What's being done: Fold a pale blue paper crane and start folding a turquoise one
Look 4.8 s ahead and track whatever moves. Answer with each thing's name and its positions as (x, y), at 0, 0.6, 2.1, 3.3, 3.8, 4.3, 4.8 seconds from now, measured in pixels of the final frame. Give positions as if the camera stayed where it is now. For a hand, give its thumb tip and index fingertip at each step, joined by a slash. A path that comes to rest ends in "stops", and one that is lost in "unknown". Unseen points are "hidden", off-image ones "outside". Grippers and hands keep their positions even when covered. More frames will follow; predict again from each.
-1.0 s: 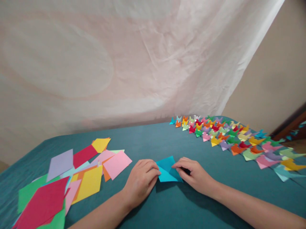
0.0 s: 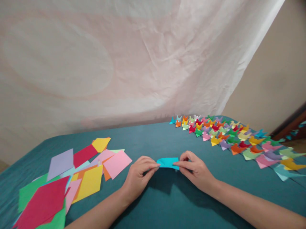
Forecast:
turquoise origami paper: (168, 163) (166, 172) (164, 164) (163, 163) (163, 165) stops
left hand: (157, 168)/(162, 167) (156, 172)/(159, 174) (172, 199)/(172, 170) (172, 197)/(170, 170) (167, 188)/(167, 167) unknown
right hand: (180, 166)/(174, 166) (178, 178)/(173, 181) (170, 162)/(175, 166) (171, 171)/(164, 165) stops

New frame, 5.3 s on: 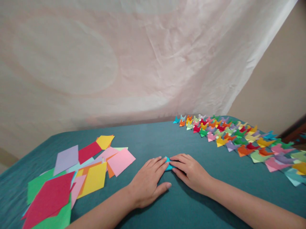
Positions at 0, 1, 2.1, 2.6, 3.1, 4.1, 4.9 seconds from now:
right hand: (175, 169)/(169, 166) (178, 170)/(174, 160) (178, 173)/(170, 170) (179, 176)/(169, 171) (183, 175)/(175, 173) (181, 172)/(173, 171) (179, 175)/(173, 170)

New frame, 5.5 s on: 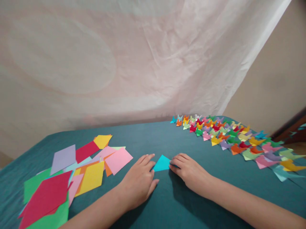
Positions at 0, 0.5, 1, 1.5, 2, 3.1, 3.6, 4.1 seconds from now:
left hand: (160, 181)/(155, 177) (156, 182)/(153, 176) (155, 172)/(150, 170) (165, 172)/(164, 151) (164, 168)/(164, 149) (161, 166)/(169, 153) (165, 168)/(169, 154) (158, 159)/(165, 149)
right hand: (173, 172)/(171, 170) (178, 169)/(181, 172) (181, 165)/(178, 169) (174, 169)/(168, 158) (175, 165)/(168, 158) (175, 165)/(170, 161) (177, 164)/(170, 166) (177, 166)/(170, 166)

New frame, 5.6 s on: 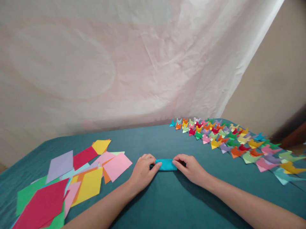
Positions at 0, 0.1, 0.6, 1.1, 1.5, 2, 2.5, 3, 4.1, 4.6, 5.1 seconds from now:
left hand: (161, 163)/(157, 168) (160, 163)/(159, 159) (178, 196)/(176, 170) (177, 197)/(175, 169) stops
right hand: (174, 162)/(173, 166) (174, 162)/(173, 166) (173, 162)/(174, 166) (174, 161)/(172, 162) (175, 159)/(173, 161) (176, 161)/(174, 161) (181, 161)/(172, 161) (179, 163)/(172, 164) (176, 168)/(170, 166) stops

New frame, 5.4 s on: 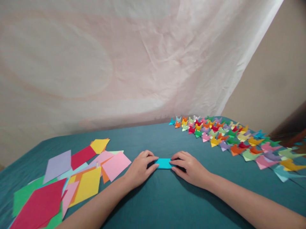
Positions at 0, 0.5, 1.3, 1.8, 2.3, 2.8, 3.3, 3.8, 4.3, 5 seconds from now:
left hand: (158, 165)/(161, 159) (159, 167)/(161, 161) (172, 189)/(170, 167) (170, 188)/(168, 167) (170, 188)/(167, 169) (170, 189)/(167, 168) (170, 190)/(171, 171) (170, 189)/(169, 172) (158, 178)/(158, 177) (158, 181)/(158, 180)
right hand: (174, 169)/(169, 166) (175, 168)/(169, 165) (175, 168)/(170, 165) (175, 169)/(168, 169) (173, 175)/(166, 171) (180, 172)/(176, 173) (175, 174)/(171, 174) (174, 173)/(171, 174) (174, 172)/(172, 175) (178, 168)/(175, 174)

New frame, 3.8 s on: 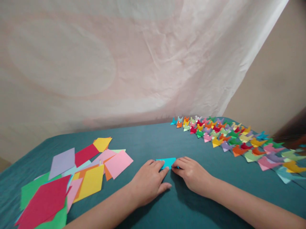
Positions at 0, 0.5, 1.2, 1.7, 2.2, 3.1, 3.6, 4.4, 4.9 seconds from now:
turquoise origami paper: (166, 163) (166, 164) (166, 164) (166, 163) (168, 167) (168, 162) (169, 166) (170, 169) (172, 170)
left hand: (171, 187)/(170, 171) (159, 177)/(159, 175) (160, 180)/(159, 179) (161, 170)/(160, 166) (162, 168)/(164, 156) (156, 156)/(160, 156) (166, 172)/(169, 161) (166, 174)/(169, 176) (165, 178)/(170, 180)
right hand: (175, 172)/(172, 173) (175, 171)/(173, 174) (179, 167)/(176, 173) (176, 167)/(170, 156) (177, 166)/(170, 160) (177, 172)/(175, 166) (176, 172)/(167, 164) (180, 165)/(169, 157) (179, 168)/(171, 168)

